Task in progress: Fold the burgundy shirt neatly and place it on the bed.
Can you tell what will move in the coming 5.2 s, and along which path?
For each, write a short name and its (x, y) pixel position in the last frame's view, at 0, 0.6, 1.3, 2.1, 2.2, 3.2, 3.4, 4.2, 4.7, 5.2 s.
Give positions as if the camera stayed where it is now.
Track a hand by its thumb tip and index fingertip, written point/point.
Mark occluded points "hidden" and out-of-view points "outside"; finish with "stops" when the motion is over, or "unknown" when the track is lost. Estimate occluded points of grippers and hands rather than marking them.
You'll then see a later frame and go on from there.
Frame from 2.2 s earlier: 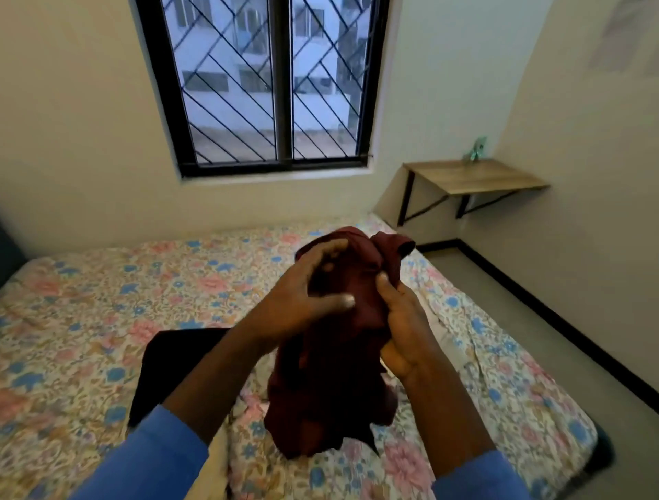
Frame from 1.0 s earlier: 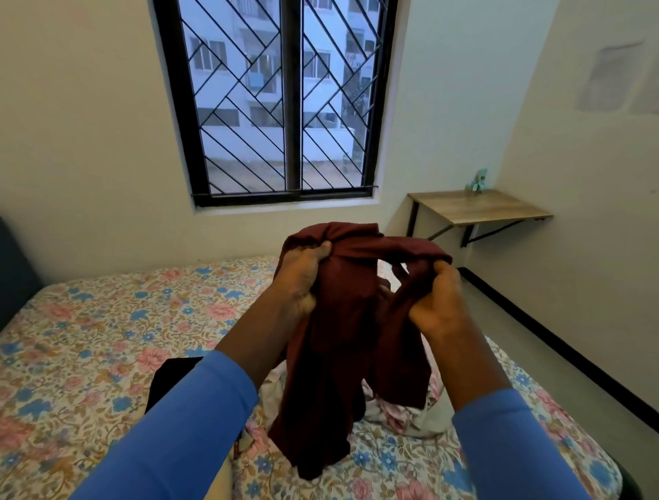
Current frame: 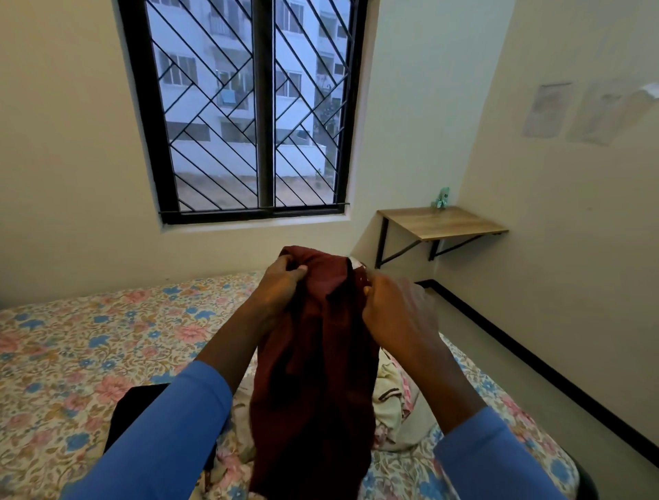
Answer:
burgundy shirt: (314, 376) (354, 394) (373, 389) (396, 408) (399, 412) (395, 447) (416, 421) (428, 390) (390, 428) (391, 431)
left hand: (306, 267)/(308, 265) (344, 284)/(348, 260) (296, 325)/(295, 344) (373, 336)/(370, 335) (385, 349)/(382, 344) (409, 405)/(408, 401) (423, 370)/(423, 368) (428, 314)/(427, 313) (392, 333)/(396, 337) (405, 336)/(409, 338)
right hand: (366, 288)/(359, 282) (365, 268)/(361, 253) (487, 227)/(481, 228) (432, 362)/(434, 364) (419, 371)/(421, 374) (413, 414)/(415, 418) (427, 379)/(423, 378) (428, 319)/(424, 316) (396, 340)/(397, 337) (403, 344)/(401, 338)

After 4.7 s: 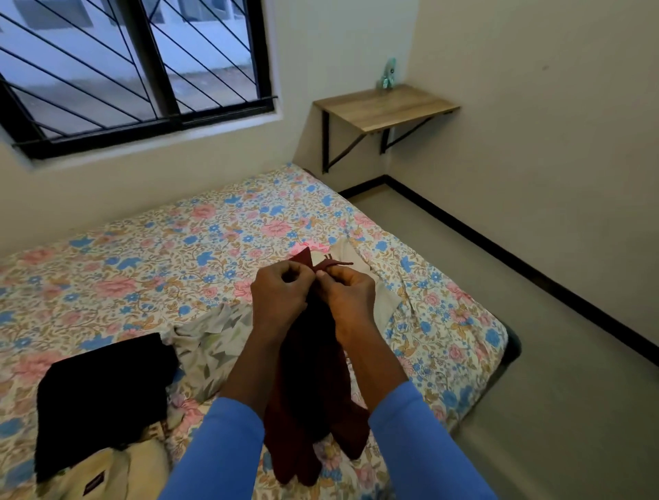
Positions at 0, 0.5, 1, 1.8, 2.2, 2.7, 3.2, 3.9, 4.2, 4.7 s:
burgundy shirt: (314, 376) (315, 380) (333, 368) (344, 353) (353, 363) (365, 355) (370, 351) (366, 350) (365, 349) (361, 346)
left hand: (310, 270)/(314, 275) (325, 271)/(329, 274) (335, 266)/(335, 260) (341, 266)/(351, 264) (358, 293)/(356, 287) (376, 278)/(382, 281) (381, 284)/(387, 287) (374, 288)/(377, 288) (373, 290)/(373, 287) (371, 293)/(370, 294)
right hand: (317, 276)/(319, 271) (325, 278)/(324, 272) (342, 271)/(339, 264) (352, 267)/(353, 264) (366, 288)/(365, 286) (382, 280)/(384, 278) (386, 282)/(388, 281) (384, 286)/(381, 280) (379, 284)/(376, 283) (375, 288)/(370, 294)

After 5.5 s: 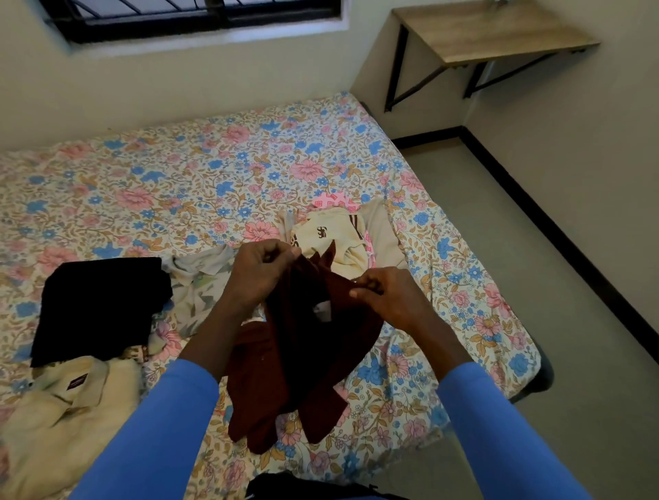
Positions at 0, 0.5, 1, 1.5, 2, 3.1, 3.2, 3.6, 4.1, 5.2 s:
burgundy shirt: (301, 356) (305, 362) (299, 368) (298, 368) (299, 373) (290, 369) (288, 368) (287, 371) (288, 373) (295, 367)
left hand: (298, 250)/(297, 257) (323, 296)/(319, 285) (292, 293)/(295, 287) (309, 307)/(307, 292) (317, 316)/(317, 302) (305, 300)/(304, 299) (306, 301)/(303, 301) (299, 298)/(298, 296) (294, 298)/(306, 300) (314, 289)/(320, 291)
right hand: (354, 292)/(359, 292) (330, 288)/(325, 291) (326, 304)/(318, 302) (318, 308)/(313, 301) (320, 311)/(316, 308) (310, 311)/(310, 301) (309, 311)/(308, 302) (305, 302)/(305, 292) (310, 300)/(310, 292) (321, 289)/(321, 282)

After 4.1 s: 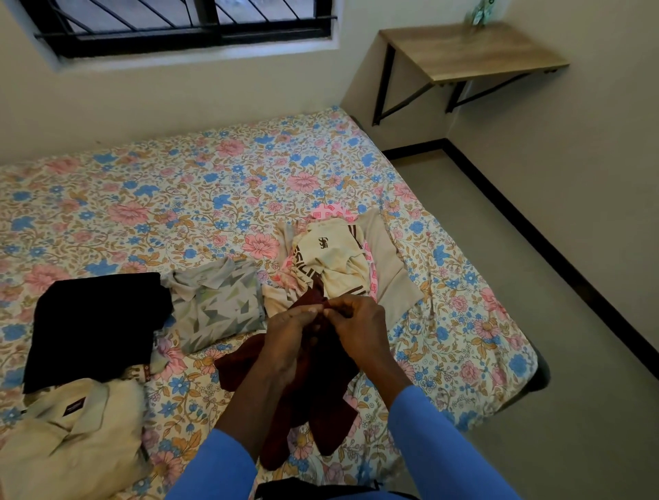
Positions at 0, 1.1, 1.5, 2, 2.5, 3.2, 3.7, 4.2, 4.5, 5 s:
burgundy shirt: (311, 383) (318, 377) (314, 374) (303, 366) (302, 352) (306, 344) (316, 359) (316, 364) stops
left hand: (313, 308)/(324, 310) (332, 299)/(338, 301) (327, 294)/(326, 293) (314, 269)/(318, 273) (296, 262)/(266, 269) (275, 270)/(263, 267) (316, 306)/(312, 298) (322, 308)/(321, 302) (325, 306)/(327, 300) (319, 311)/(329, 297)
right hand: (328, 310)/(327, 302) (340, 299)/(339, 292) (337, 295)/(334, 296) (333, 280)/(328, 276) (354, 278)/(342, 256) (352, 286)/(350, 283) (332, 305)/(327, 306) (329, 311)/(330, 311) stops

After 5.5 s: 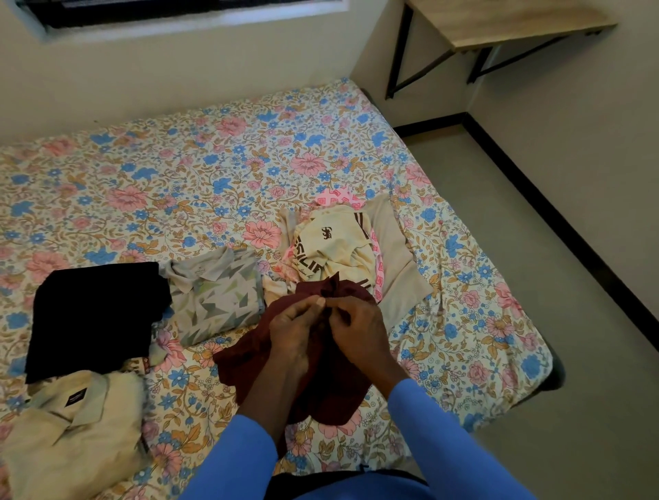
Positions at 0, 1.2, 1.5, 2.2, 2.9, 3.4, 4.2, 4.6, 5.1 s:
burgundy shirt: (314, 369) (312, 375) (314, 374) (314, 371) (307, 359) (294, 379) (275, 411) (279, 407) (283, 408)
left hand: (324, 306)/(322, 301) (330, 310)/(321, 306) (323, 316)/(327, 301) (334, 305)/(329, 280) (289, 267)/(287, 267) (308, 301)/(305, 291) (299, 349)/(300, 341) (316, 348)/(318, 341) (315, 344)/(316, 337)
right hand: (334, 308)/(324, 299) (335, 314)/(330, 311) (330, 306)/(327, 308) (333, 294)/(331, 298) (356, 305)/(358, 308) (333, 308)/(331, 302) (306, 347)/(300, 350) (321, 347)/(321, 338) (321, 340)/(323, 332)

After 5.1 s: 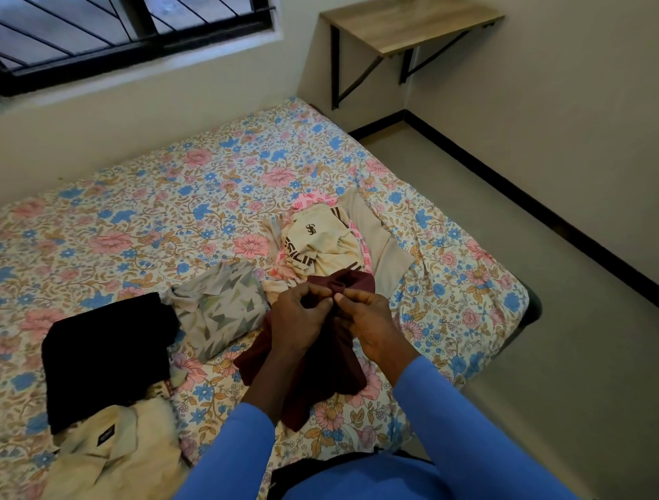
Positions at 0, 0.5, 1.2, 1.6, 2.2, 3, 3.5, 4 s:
burgundy shirt: (317, 361) (320, 358) (328, 347) (334, 346) (324, 338) (312, 303) (320, 326) (316, 328)
left hand: (331, 300)/(331, 294) (328, 304)/(333, 287) (330, 290)/(326, 285) (340, 286)/(337, 274) (311, 258)/(309, 247) (267, 239)/(260, 239) (310, 260)/(306, 257) (309, 281)/(305, 277)
right hand: (335, 300)/(334, 294) (342, 293)/(339, 289) (336, 283)/(330, 277) (345, 272)/(344, 277) (324, 262)/(323, 262) (343, 234)/(349, 232) (318, 272)/(314, 271) (317, 289)/(313, 289)

